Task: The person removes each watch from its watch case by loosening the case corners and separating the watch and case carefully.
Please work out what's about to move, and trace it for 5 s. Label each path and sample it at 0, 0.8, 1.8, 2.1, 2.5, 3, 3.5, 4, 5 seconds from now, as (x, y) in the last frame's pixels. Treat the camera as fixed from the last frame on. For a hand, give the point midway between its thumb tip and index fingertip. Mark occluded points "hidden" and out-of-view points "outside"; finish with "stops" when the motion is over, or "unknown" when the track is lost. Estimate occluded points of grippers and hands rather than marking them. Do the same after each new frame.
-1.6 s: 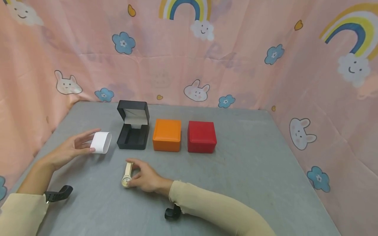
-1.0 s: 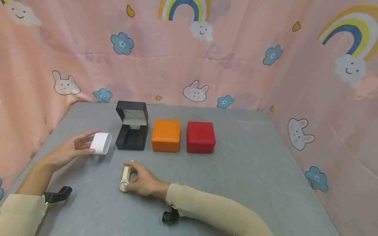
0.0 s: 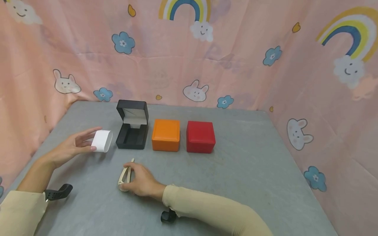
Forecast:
gold watch with cream strap: (122, 180) (129, 182) stops
white watch cushion: (102, 141) (102, 141) (107, 141) (110, 140) (116, 139) (122, 136) (127, 134) (130, 134) (132, 133)
left hand: (107, 138) (106, 137) (111, 138) (115, 137) (121, 135) (126, 132) (130, 130) (134, 130) (137, 129)
right hand: (129, 176) (135, 172) (139, 168) (140, 167) (143, 161) (146, 158) (150, 156) (154, 157) (156, 158)

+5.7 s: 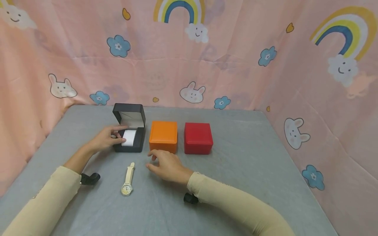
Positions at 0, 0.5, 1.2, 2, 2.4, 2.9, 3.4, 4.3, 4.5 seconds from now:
left hand: (133, 134) (133, 131) (133, 129) (146, 131) (152, 130) (160, 130) (164, 127) (166, 129) (166, 131)
right hand: (153, 160) (156, 158) (162, 153) (171, 146) (175, 142) (179, 138) (178, 143) (173, 141) (175, 141)

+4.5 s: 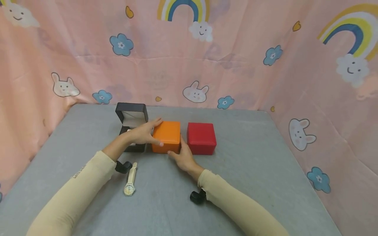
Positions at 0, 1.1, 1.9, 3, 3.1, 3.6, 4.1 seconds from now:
left hand: (169, 131) (171, 135) (171, 131) (171, 124) (172, 124) (171, 120) (170, 115)

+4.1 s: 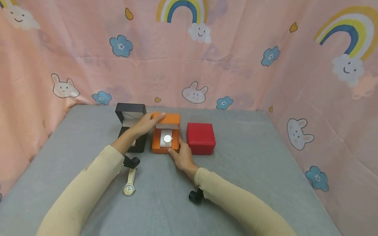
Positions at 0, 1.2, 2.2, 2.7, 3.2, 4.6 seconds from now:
left hand: (170, 115) (163, 110) (158, 122) (165, 131) (169, 136) (170, 136)

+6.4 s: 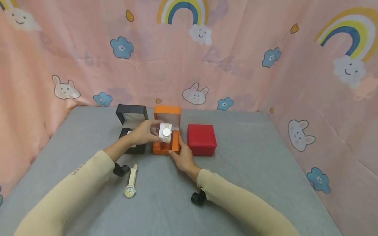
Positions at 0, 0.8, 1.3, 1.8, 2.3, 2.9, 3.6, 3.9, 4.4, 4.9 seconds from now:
gold watch with beige strap: (167, 132) (163, 135) (163, 137) (159, 134) (161, 137) (164, 144) (170, 151) (170, 153) (172, 154) (175, 156)
white watch cushion: (163, 132) (160, 136) (159, 138) (155, 135) (158, 138) (160, 144) (165, 150) (165, 152) (168, 152) (168, 155)
left hand: (169, 131) (165, 133) (165, 135) (161, 133) (163, 135) (166, 141) (171, 148) (171, 150) stops
right hand: (181, 142) (181, 142) (180, 142) (179, 139) (183, 132) (173, 142) (173, 148) (173, 150) (172, 152) (174, 154)

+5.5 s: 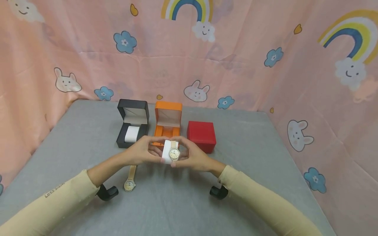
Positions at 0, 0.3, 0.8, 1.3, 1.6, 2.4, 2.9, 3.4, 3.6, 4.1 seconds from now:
gold watch with beige strap: (174, 153) (175, 154) (177, 154) (179, 151) (177, 150) (178, 151) (178, 151) (181, 150) stops
right hand: (175, 151) (176, 152) (178, 151) (177, 149) (176, 149) (176, 150) (178, 149) (182, 147) (183, 145) (185, 144)

